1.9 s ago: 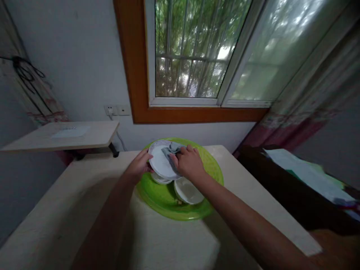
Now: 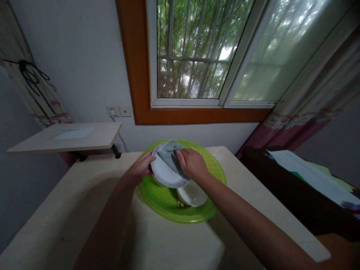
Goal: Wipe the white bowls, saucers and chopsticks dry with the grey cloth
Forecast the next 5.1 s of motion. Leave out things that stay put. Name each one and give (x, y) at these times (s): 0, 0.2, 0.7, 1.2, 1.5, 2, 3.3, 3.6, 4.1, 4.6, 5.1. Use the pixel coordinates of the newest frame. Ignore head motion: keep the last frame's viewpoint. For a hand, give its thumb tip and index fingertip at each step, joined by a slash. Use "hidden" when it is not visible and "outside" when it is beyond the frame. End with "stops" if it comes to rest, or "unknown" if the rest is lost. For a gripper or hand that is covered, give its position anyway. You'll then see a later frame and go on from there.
white patterned saucer: (170, 165) (170, 165) (170, 164) (167, 159) (168, 158) hidden (169, 161) (170, 165) (170, 164) (166, 156) (167, 157)
grey cloth: (172, 156) (170, 150) (177, 151) (172, 169) (167, 167) (163, 162) (160, 170) (161, 168) (168, 151) (171, 164) (161, 171)
right hand: (177, 154)/(177, 158) (170, 165)/(166, 162) (172, 158)/(170, 154) (171, 166)/(173, 173) (172, 171)/(164, 175) (167, 173)/(157, 162) (169, 180)/(161, 177) (165, 179)/(159, 172) (169, 164)/(168, 152) (174, 158)/(181, 166) (169, 176)/(159, 174)

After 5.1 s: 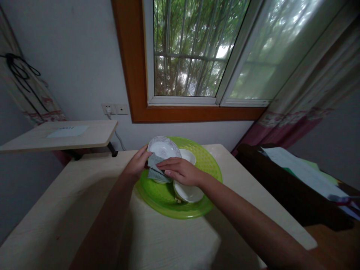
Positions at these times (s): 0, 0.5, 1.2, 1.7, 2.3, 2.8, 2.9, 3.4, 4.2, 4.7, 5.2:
white patterned saucer: (164, 154) (167, 162) (165, 159) (165, 158) (166, 163) (166, 160) (166, 159) (165, 158) (168, 161) (168, 163) (165, 157)
grey cloth: (158, 169) (160, 153) (169, 163) (163, 165) (159, 151) (172, 150) (172, 152) (163, 164) (160, 158) (168, 145) (174, 153)
right hand: (166, 173)/(156, 171) (163, 167)/(160, 159) (171, 153)/(178, 161) (168, 169)/(163, 175) (161, 170)/(155, 159) (169, 154)/(174, 154) (170, 154)/(176, 159) (171, 161)/(165, 171) (164, 173)/(152, 165) (166, 158)/(162, 150) (175, 154)/(178, 156)

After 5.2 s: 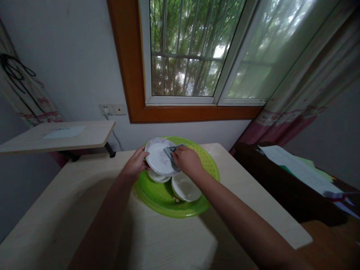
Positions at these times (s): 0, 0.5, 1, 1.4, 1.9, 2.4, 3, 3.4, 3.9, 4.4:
white patterned saucer: (163, 157) (163, 155) (165, 160) (165, 164) (162, 156) (162, 154) (165, 164) (165, 164) (162, 160) (157, 153)
grey cloth: (172, 153) (163, 165) (156, 162) (163, 146) (173, 153) (175, 153) (176, 153) (175, 153) (175, 152) (172, 155)
left hand: (150, 154)/(151, 147) (149, 154)/(151, 146) (153, 154)/(155, 148) (153, 158)/(155, 150) (148, 156)/(148, 148) (147, 158)/(146, 147) (149, 162)/(153, 151) (154, 159)/(156, 151) (148, 154)/(150, 149) (142, 150)/(144, 145)
right hand: (173, 154)/(176, 156) (164, 168)/(170, 176) (159, 174)/(150, 165) (163, 161)/(158, 150) (175, 154)/(176, 155) (177, 150)/(181, 151) (176, 148)/(178, 154) (175, 148)/(178, 154) (175, 148)/(176, 153) (173, 152)/(172, 154)

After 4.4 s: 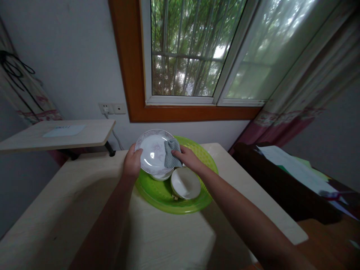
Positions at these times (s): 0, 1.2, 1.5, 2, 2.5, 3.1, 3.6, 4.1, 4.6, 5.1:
white patterned saucer: (157, 152) (161, 156) (162, 153) (166, 155) (171, 152) (168, 167) (163, 160) (169, 167) stops
grey cloth: (172, 154) (175, 149) (177, 148) (181, 157) (184, 153) (175, 167) (177, 171) (176, 153) (165, 152) (172, 151)
left hand: (143, 149)/(144, 144) (149, 151)/(148, 148) (151, 153)/(147, 161) (152, 151)/(149, 159) (153, 154)/(153, 158) (155, 161)/(157, 156) (155, 158)/(153, 153) (161, 163)/(162, 158) (162, 165)/(162, 159) (160, 166)/(162, 159)
right hand: (173, 151)/(172, 153) (177, 144)/(176, 148) (178, 143)/(179, 146) (182, 153)/(184, 155) (190, 153)/(189, 152) (182, 169)/(175, 162) (187, 170)/(179, 163) (178, 147)/(182, 135) (166, 161)/(158, 154) (174, 149)/(167, 144)

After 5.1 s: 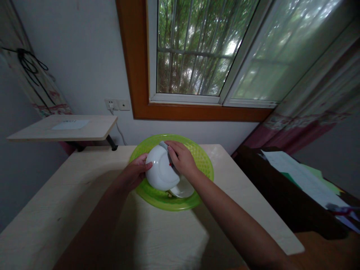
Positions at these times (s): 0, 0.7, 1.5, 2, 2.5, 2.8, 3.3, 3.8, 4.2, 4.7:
white patterned saucer: (163, 167) (161, 163) (160, 164) (162, 165) (162, 166) (161, 167) (156, 157) stops
grey cloth: (166, 150) (167, 149) (157, 150) (154, 159) (158, 153) (162, 153) (157, 161) (151, 158) (161, 160) (155, 156)
left hand: (154, 164)/(157, 157) (153, 163)/(154, 156) (153, 163)/(156, 154) (144, 150)/(155, 152) unknown
right hand: (169, 148)/(163, 143) (170, 149)/(164, 140) (162, 161)/(153, 151) (160, 172)/(149, 167) (163, 157)/(156, 149) (166, 154)/(160, 146) (168, 167)/(154, 169) (156, 172)/(147, 165) (166, 162)/(163, 169) (160, 164)/(151, 157)

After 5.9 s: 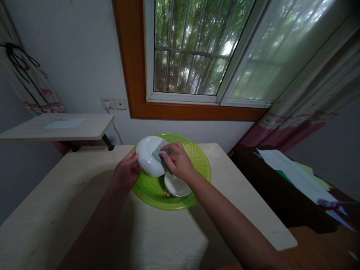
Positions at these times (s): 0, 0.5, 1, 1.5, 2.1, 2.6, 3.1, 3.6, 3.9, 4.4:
white patterned saucer: (154, 156) (156, 158) (159, 158) (161, 159) (159, 157) (160, 157) (159, 163) (158, 161) (156, 162) (149, 148)
grey cloth: (161, 153) (165, 150) (165, 150) (159, 146) (173, 146) (174, 145) (169, 146) (165, 148) (156, 146) (163, 147)
left hand: (142, 155)/(144, 146) (146, 157)/(149, 148) (149, 159)/(152, 152) (152, 161)/(154, 154) (147, 158)/(149, 150) (149, 157)/(151, 147) (157, 156)/(153, 147) (156, 155)/(149, 148) (155, 155)/(148, 147) (142, 144)/(141, 140)
right hand: (163, 156)/(158, 157) (168, 148)/(165, 143) (167, 150)/(162, 138) (162, 156)/(154, 145) (175, 142)/(171, 138) (175, 143)/(173, 139) (170, 146)/(168, 139) (167, 147)/(162, 139) (160, 155)/(153, 143) (168, 150)/(163, 140)

